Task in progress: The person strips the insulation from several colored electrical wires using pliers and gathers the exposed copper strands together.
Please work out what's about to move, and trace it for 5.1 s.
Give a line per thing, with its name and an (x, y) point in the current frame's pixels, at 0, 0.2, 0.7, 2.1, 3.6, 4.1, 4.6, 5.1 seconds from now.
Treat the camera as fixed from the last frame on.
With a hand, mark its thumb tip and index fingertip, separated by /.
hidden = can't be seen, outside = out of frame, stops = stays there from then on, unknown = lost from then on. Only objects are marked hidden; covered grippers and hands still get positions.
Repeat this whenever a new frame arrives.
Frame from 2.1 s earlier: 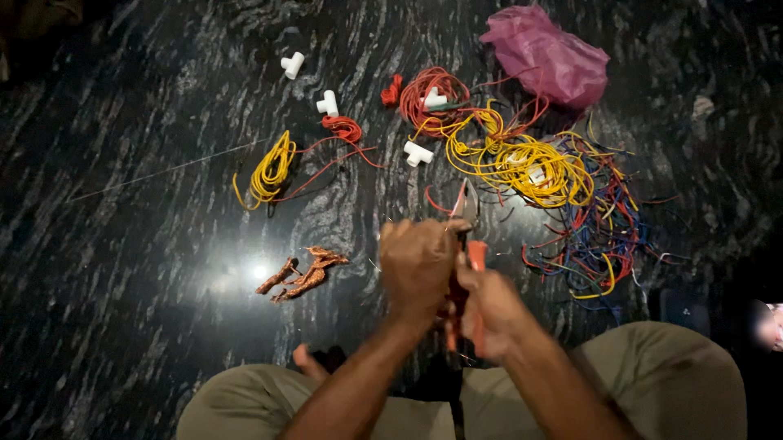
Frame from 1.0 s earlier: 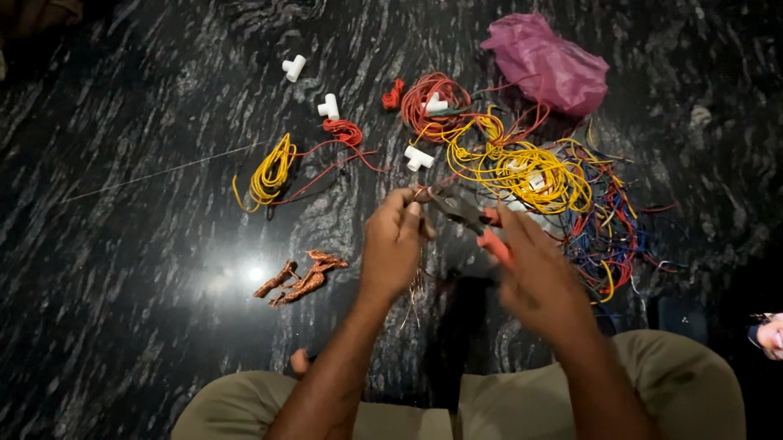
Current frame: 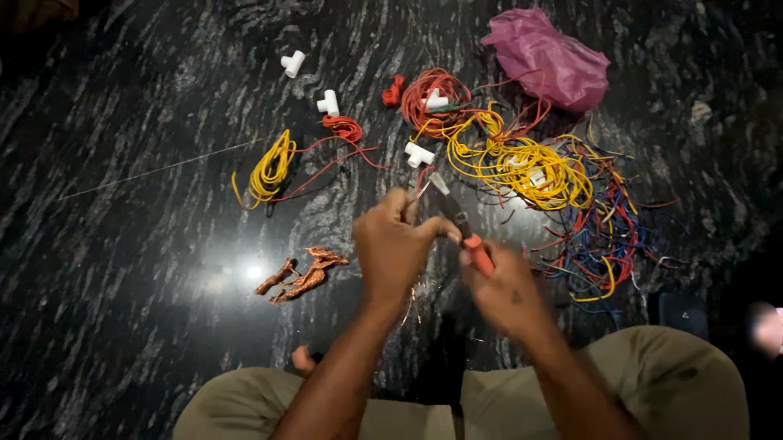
orange-handled pliers: (469, 240) (511, 218) (465, 247) (467, 242) stops
partly stripped red wire: (420, 191) (409, 198) (424, 187) (436, 201) (440, 213) (450, 217) (433, 215) (415, 213)
left hand: (450, 225)/(409, 230) (428, 200)/(388, 234) (403, 192)/(417, 217) (464, 242)/(419, 228) (457, 234)/(421, 245) (460, 234)/(425, 245) (402, 210)/(439, 183) (453, 233)/(422, 213)
right hand: (466, 258)/(470, 265) (503, 217)/(482, 230) (471, 271)/(467, 286) (464, 258)/(476, 261) (458, 270)/(459, 269) (453, 266)/(455, 276) (454, 256)/(448, 262) (480, 263)/(476, 243)

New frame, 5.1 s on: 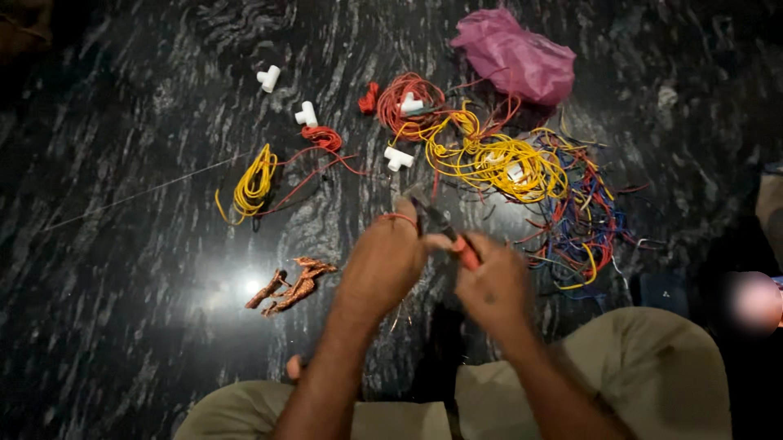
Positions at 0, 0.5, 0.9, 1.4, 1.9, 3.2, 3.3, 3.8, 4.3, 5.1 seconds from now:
orange-handled pliers: (455, 242) (454, 245) (453, 251) (462, 256) (576, 206) (461, 231) (463, 229) (495, 215) (479, 222) (446, 259)
partly stripped red wire: (399, 218) (408, 230) (414, 234) (437, 237) (395, 218) (446, 231) (449, 229) (424, 220) (408, 213) (397, 208)
left hand: (437, 235)/(406, 217) (451, 256)/(415, 195) (448, 254)/(417, 208) (457, 253)/(425, 228) (425, 226)/(382, 209) (488, 244)/(445, 272) (485, 243)/(446, 270) (452, 226)/(421, 261) (377, 210)/(408, 200) (331, 205)/(394, 179)
right hand: (466, 262)/(461, 243) (452, 270)/(448, 265) (445, 276)/(448, 274) (447, 266)/(447, 266) (542, 205)/(535, 210) (476, 243)/(462, 247) (478, 241)/(466, 246) (503, 217)/(489, 229) (477, 234)/(470, 239) (444, 269)/(480, 251)

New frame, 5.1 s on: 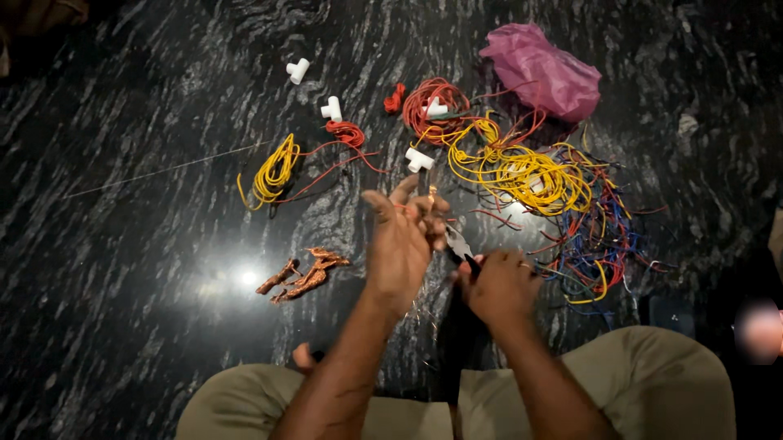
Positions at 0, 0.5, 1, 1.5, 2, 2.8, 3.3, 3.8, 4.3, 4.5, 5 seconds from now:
orange-handled pliers: (472, 262) (492, 264) (492, 264) (492, 264) (492, 264) (492, 264) (492, 264) (492, 264) (492, 264) (492, 264) (472, 262)
partly stripped red wire: (423, 208) (439, 223) (522, 267) (502, 247) (474, 242) (494, 300) (454, 269) (477, 265) (478, 313) (460, 278) (415, 218)
left hand: (361, 199)/(419, 179) (414, 208)/(451, 208) (507, 350)/(491, 356) (501, 299)/(494, 286) (483, 270)/(478, 275) (493, 333)/(494, 341) (466, 279)/(463, 287) (485, 304)/(464, 309) (495, 310)/(478, 314) (472, 282)/(471, 270) (416, 223)/(427, 228)
right hand: (456, 273)/(493, 258) (442, 239)/(447, 222) (550, 202)/(544, 202) (513, 211)/(505, 209) (494, 221)/(481, 223) (516, 213)/(514, 221) (458, 254)/(450, 261) (472, 232)/(467, 239) (532, 203)/(520, 206) (493, 234)/(495, 237) (470, 261)/(481, 258)

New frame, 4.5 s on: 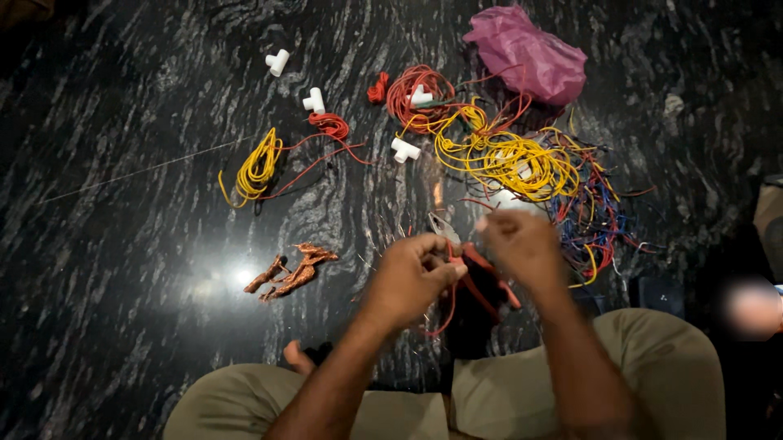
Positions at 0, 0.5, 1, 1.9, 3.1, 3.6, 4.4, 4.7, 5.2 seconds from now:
orange-handled pliers: (466, 255) (459, 249) (463, 268) (449, 247) (450, 247) (449, 247) (452, 247) (462, 255) (498, 237)
partly stripped red wire: (450, 266) (403, 206) (391, 203) (403, 213) (404, 211) (404, 209) (407, 209) (422, 215) (446, 223)
left hand: (462, 270)/(461, 258) (404, 212)/(416, 216) (386, 218)/(394, 224) (407, 227)/(413, 232) (406, 218)/(406, 219) (407, 220)/(408, 221) (410, 221)/(410, 224) (427, 228)/(425, 236) (439, 242)/(437, 251)
right hand: (484, 220)/(486, 223) (462, 248)/(473, 244) (460, 292)/(446, 277) (454, 275)/(454, 243) (456, 272)/(453, 246) (457, 273)/(454, 246) (459, 272)/(458, 246) (460, 273)/(470, 268) (479, 251)/(474, 257)

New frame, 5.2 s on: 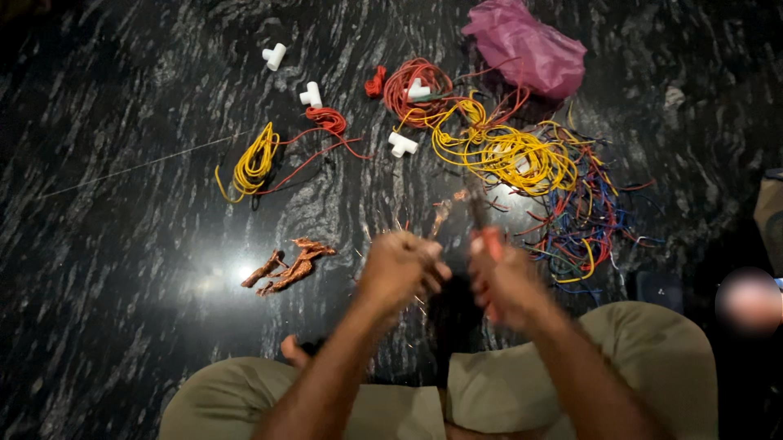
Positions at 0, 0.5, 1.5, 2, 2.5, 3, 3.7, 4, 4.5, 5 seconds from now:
orange-handled pliers: (486, 236) (517, 215) (445, 271) (439, 265) (437, 258) (437, 250) (449, 247) (478, 233) (498, 249) (447, 272)
partly stripped red wire: (438, 222) (309, 175) (363, 188) (380, 195) (391, 204) (401, 198) (410, 204) (427, 217) (324, 177) (349, 180)
left hand: (432, 241)/(429, 250) (324, 190)/(322, 200) (371, 200)/(368, 209) (383, 207)/(381, 215) (387, 213)/(385, 224) (392, 211)/(395, 223) (409, 216)/(408, 231) (422, 229)/(421, 243) (324, 187)/(326, 197) (349, 191)/(354, 201)
right hand: (471, 250)/(467, 256) (509, 233)/(515, 244) (457, 293)/(453, 287) (451, 294)/(455, 253) (441, 286)/(441, 293) (438, 272)/(430, 266) (442, 261)/(445, 277) (477, 239)/(468, 243) (497, 275)/(502, 273) (458, 289)/(464, 281)

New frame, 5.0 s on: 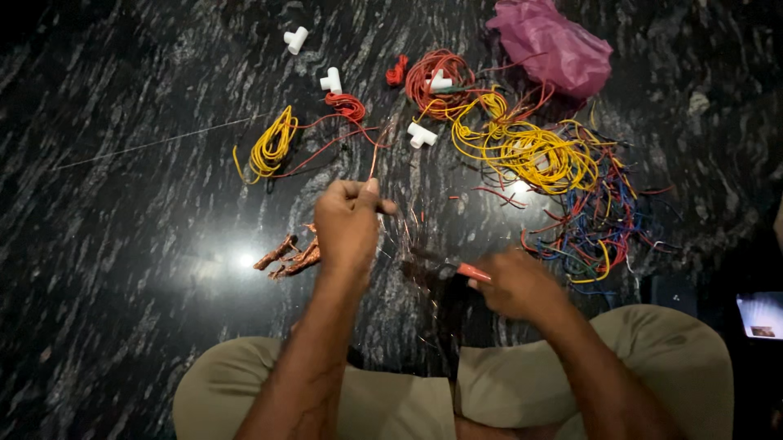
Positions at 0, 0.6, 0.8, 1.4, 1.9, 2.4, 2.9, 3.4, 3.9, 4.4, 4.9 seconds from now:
orange-handled pliers: (462, 268) (460, 261) (465, 252) (455, 248) (462, 238) stops
partly stripped red wire: (373, 169) (380, 172) (383, 172) (416, 189) (423, 200) stops
left hand: (373, 180)/(377, 190) (379, 184)/(383, 194) (381, 186)/(385, 196) (414, 206)/(411, 212) (427, 214)/(422, 221) (425, 212)/(420, 220) (423, 213)/(418, 223) stops
right hand: (474, 285)/(479, 277) (483, 283)/(470, 252) (492, 285)/(475, 240) (456, 264)/(453, 274) (463, 258)/(451, 256) (461, 258)/(452, 250) (463, 262)/(458, 244) stops

